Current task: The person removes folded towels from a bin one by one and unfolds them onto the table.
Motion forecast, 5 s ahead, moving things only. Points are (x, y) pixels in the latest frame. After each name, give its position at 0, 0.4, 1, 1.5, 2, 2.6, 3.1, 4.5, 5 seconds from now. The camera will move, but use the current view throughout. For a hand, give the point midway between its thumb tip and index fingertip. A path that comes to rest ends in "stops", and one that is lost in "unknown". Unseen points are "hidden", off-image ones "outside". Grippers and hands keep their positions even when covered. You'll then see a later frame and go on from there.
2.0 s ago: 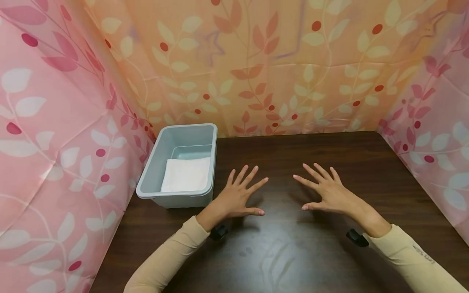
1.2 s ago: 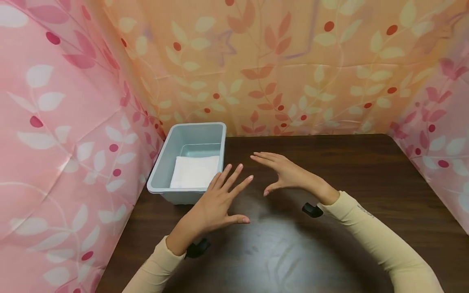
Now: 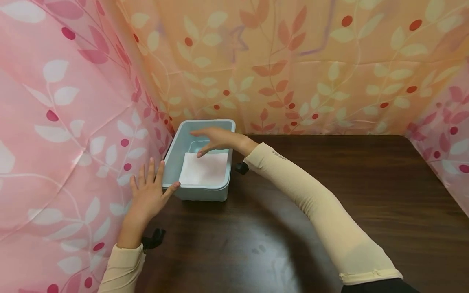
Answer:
white towel: (204, 169) (204, 169) (204, 169) (204, 169) (204, 169) (193, 165) (193, 165) (196, 153) (193, 141)
right hand: (192, 145) (186, 134) (184, 135) (185, 148) (184, 151) (184, 152) (185, 151) (181, 125) (175, 105)

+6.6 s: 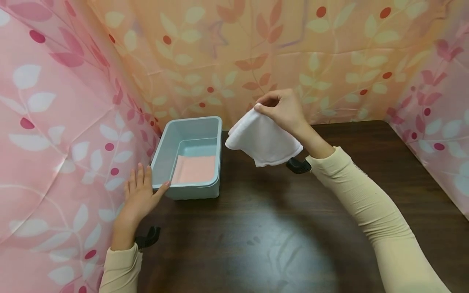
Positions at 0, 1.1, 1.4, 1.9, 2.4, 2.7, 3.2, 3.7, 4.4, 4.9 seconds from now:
white towel: (264, 139) (270, 175) stops
right hand: (255, 105) (276, 144) (282, 145) (287, 150) (288, 151) (280, 144) (259, 172) (252, 190) (258, 183) (267, 177)

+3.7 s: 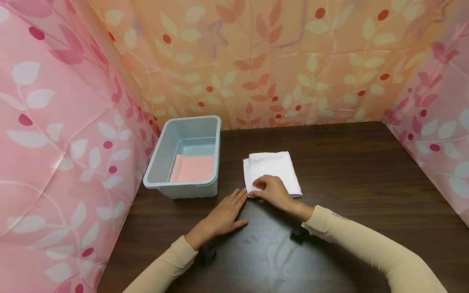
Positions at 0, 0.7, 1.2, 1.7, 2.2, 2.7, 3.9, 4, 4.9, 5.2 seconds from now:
white towel: (272, 173) (272, 172) (270, 173) (272, 174) (279, 174) (290, 174) (296, 176) stops
right hand: (250, 190) (257, 182) (265, 176) (288, 167) (314, 169) (339, 174) (351, 192) (351, 192) (339, 174) (296, 170)

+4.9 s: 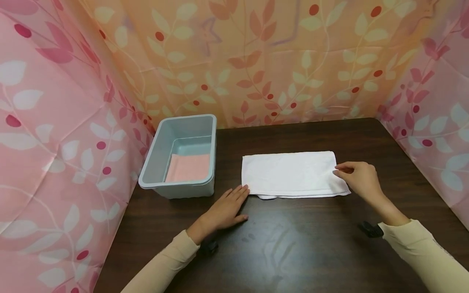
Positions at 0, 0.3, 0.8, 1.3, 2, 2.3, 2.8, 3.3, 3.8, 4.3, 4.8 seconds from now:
right hand: (335, 171) (293, 168) (244, 188) (244, 186) (252, 174) (257, 167) (264, 149) (266, 134) (265, 138) (265, 139) (294, 145)

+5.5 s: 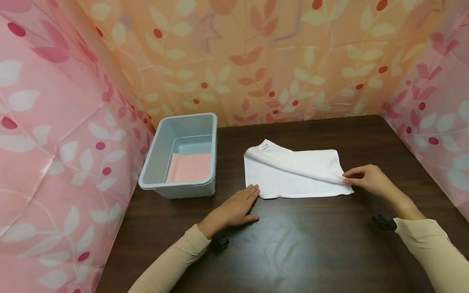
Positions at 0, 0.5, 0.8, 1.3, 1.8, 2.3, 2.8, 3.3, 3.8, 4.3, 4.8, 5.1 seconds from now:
right hand: (345, 180) (347, 149) (341, 129) (327, 128) (326, 137) (323, 132) (322, 145) stops

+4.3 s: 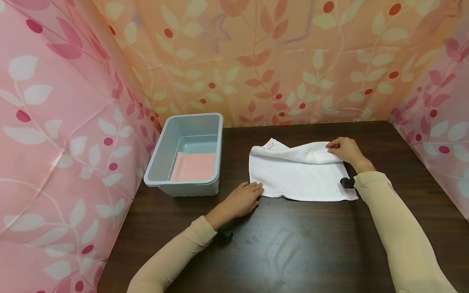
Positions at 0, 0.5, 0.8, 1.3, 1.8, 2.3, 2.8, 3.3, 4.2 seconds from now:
white towel: (301, 171) (299, 172) (299, 172) (300, 171) (299, 171) (298, 171) (296, 175) (296, 181) (298, 185)
left hand: (261, 198) (258, 208) (258, 206) (260, 202) (260, 199) (256, 208) (251, 220) (249, 225) (255, 217)
right hand: (328, 149) (327, 148) (327, 148) (327, 148) (327, 148) (327, 148) (327, 146) (327, 146) (314, 139)

